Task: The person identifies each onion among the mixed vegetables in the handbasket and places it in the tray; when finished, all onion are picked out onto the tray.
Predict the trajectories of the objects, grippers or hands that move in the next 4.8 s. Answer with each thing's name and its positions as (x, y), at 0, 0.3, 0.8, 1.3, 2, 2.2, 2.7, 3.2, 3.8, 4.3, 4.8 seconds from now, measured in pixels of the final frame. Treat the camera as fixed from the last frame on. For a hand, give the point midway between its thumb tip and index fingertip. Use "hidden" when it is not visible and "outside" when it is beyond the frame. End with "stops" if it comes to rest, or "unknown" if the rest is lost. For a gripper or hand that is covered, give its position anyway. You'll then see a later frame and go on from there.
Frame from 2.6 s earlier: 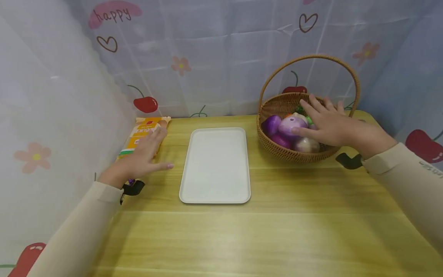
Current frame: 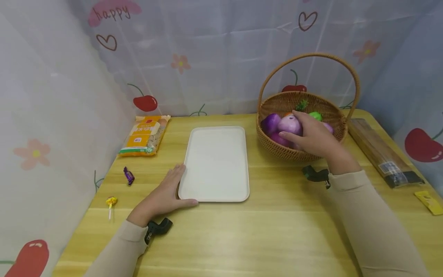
light purple onion: (290, 126) (290, 127) (290, 127) (291, 126) (288, 125) (287, 124) (279, 125) (258, 140) (235, 170) (233, 182) (233, 185)
right hand: (288, 122) (289, 122) (289, 123) (288, 122) (287, 121) (285, 120) (277, 123) (258, 139) (234, 169) (231, 182) (231, 187)

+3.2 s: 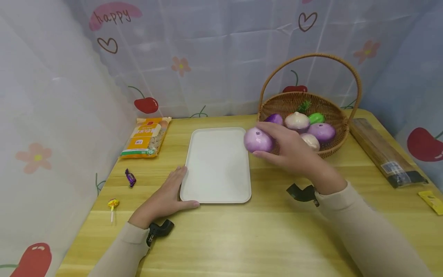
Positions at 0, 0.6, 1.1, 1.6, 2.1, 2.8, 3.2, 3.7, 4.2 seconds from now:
light purple onion: (258, 141) (236, 171) (234, 183) (234, 186) stops
right hand: (258, 139) (235, 170) (232, 183) (232, 188) (233, 187) (241, 170) (249, 157) (263, 143) (273, 128)

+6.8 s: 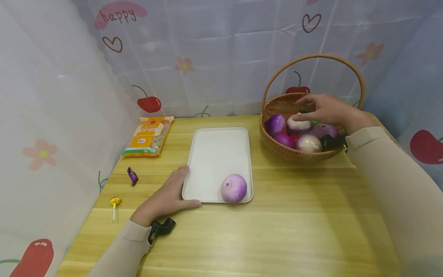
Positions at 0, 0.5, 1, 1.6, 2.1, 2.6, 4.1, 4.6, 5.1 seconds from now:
white onion: (299, 123) (299, 123) (299, 122) (299, 122) (299, 123) (298, 120) (266, 124) (240, 149) (235, 158)
right hand: (296, 112) (296, 115) (295, 118) (295, 120) (296, 122) (296, 119) (266, 125) (238, 150) (234, 159)

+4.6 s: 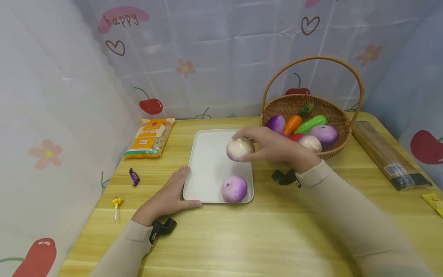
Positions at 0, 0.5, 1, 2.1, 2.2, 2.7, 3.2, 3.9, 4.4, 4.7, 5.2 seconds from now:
white onion: (240, 149) (235, 158) (237, 161) (237, 165) stops
right hand: (238, 150) (234, 159) (235, 162) (236, 165) (236, 165) (238, 162) (236, 160) (241, 147) (254, 123) (259, 117) (270, 108)

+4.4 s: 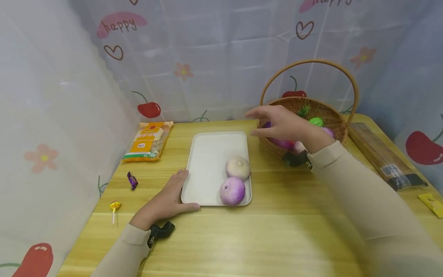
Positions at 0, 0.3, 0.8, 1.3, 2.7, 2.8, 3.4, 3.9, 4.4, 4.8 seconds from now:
right hand: (251, 126) (255, 119) (267, 111) (273, 107) (272, 115) (271, 116) (272, 117) (269, 119) (268, 124) (268, 126)

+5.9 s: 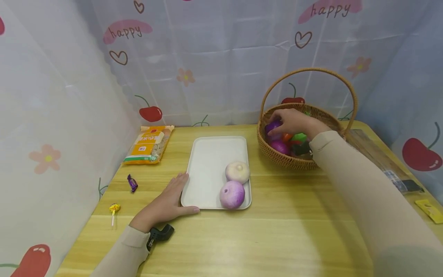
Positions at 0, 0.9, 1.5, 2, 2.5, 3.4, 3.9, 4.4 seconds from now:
dark purple onion: (274, 129) (276, 125) (274, 124) (269, 123) (263, 122) (235, 138) (232, 144) (235, 148)
right hand: (271, 128) (274, 123) (271, 120) (268, 121) (262, 119) (234, 136) (229, 141) (234, 145)

